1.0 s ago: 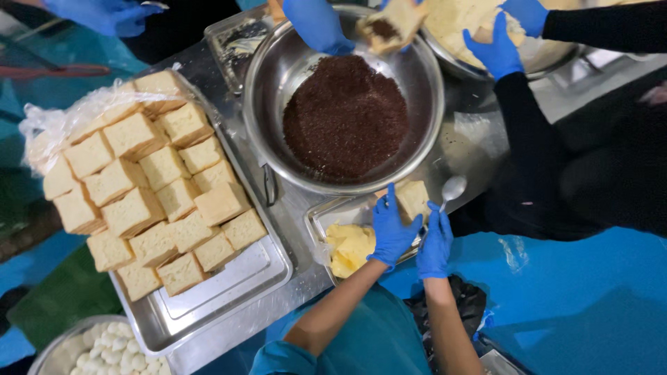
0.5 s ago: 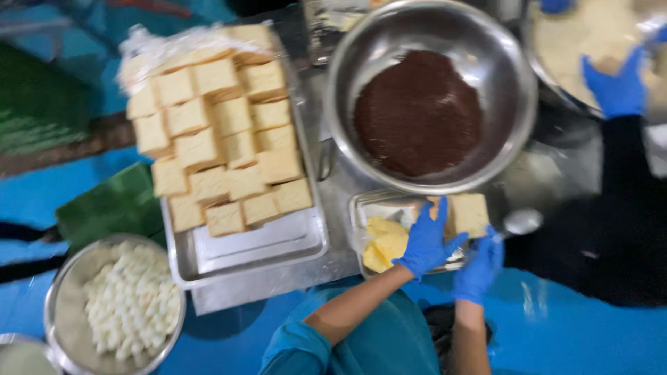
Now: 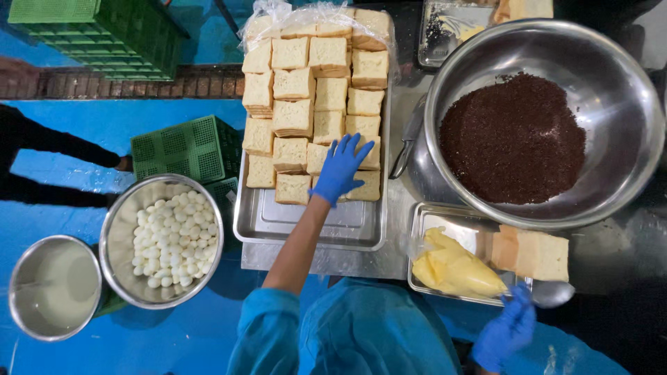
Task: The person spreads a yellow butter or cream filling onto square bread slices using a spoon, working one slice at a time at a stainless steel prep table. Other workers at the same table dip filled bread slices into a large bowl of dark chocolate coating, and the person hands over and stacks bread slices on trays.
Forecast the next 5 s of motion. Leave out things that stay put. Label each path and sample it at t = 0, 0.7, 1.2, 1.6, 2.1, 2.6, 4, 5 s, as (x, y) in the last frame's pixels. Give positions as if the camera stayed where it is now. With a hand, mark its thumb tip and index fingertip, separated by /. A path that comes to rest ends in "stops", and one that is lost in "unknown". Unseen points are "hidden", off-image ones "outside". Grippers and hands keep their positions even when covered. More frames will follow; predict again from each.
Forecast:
metal spoon: (544, 295) (465, 242) (457, 212) (463, 240) (465, 229) (471, 220) (423, 254) (386, 259)
small stack of square bread slices: (356, 158) (386, 197) (408, 243) (405, 245) (411, 244) (406, 236) (372, 233) (369, 231)
left hand: (366, 179)/(376, 138) (384, 214)/(377, 174) (398, 277)/(394, 210) (388, 241)/(403, 228) (409, 260)/(398, 218) (392, 247)/(393, 221) (359, 239)/(362, 217) (353, 228)/(360, 208)
right hand: (519, 301)/(517, 289) (441, 270)/(438, 258) (402, 255)/(431, 229) (399, 267)/(434, 237) (412, 253)/(438, 251) (418, 238)/(440, 239) (476, 278)/(463, 270) (416, 284)/(399, 262)

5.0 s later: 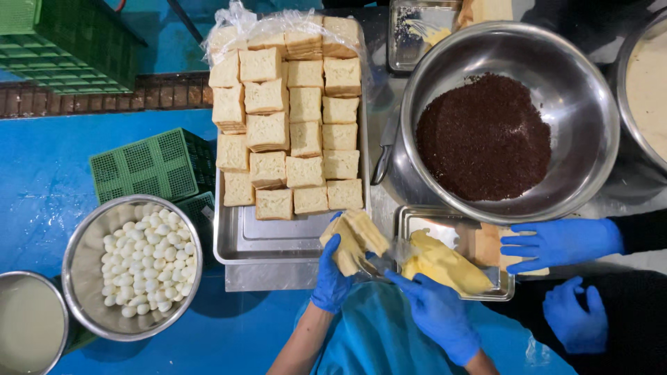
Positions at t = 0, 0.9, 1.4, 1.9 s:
metal spoon: (373, 267) (379, 263) (360, 256) (369, 268)
left hand: (338, 238)/(343, 217) (326, 239)/(338, 219) stops

